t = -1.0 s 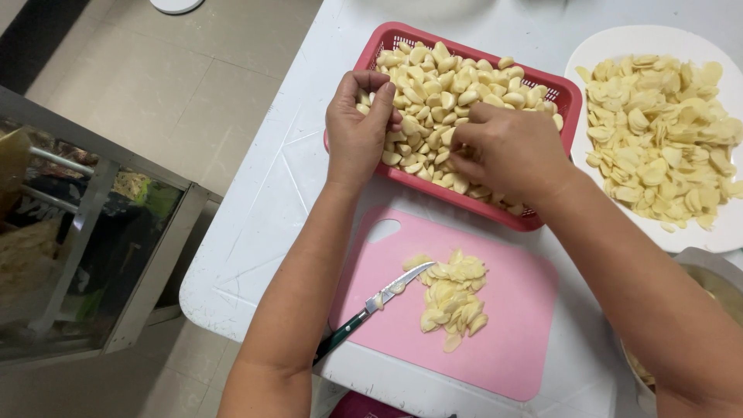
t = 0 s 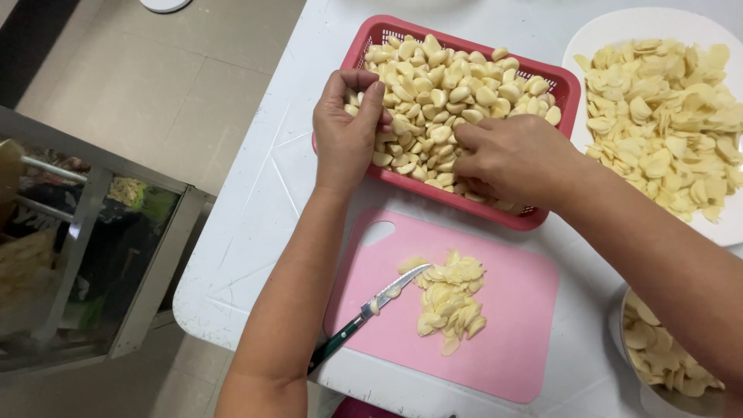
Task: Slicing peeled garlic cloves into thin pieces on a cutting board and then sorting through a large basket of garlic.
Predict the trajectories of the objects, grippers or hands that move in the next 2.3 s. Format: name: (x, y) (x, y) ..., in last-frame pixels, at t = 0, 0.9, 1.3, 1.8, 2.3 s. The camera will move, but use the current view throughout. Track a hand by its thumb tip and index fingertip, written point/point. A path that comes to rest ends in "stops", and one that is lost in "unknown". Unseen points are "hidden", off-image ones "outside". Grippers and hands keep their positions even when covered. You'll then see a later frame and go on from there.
handful of peeled garlic cloves: hidden hidden (491, 152) (586, 268) hidden
handful of peeled garlic cloves: (353, 102) (355, 103) (358, 103) (491, 225) hidden
left hand: (380, 85)/(376, 85) (381, 86)/(379, 85) (383, 85)/(381, 87) (531, 220)/(527, 211) (582, 292)/(577, 274)
right hand: (471, 175)/(476, 172) (473, 167)/(468, 169) (464, 172)/(468, 154) (609, 246)/(580, 239) (576, 317)/(579, 288)

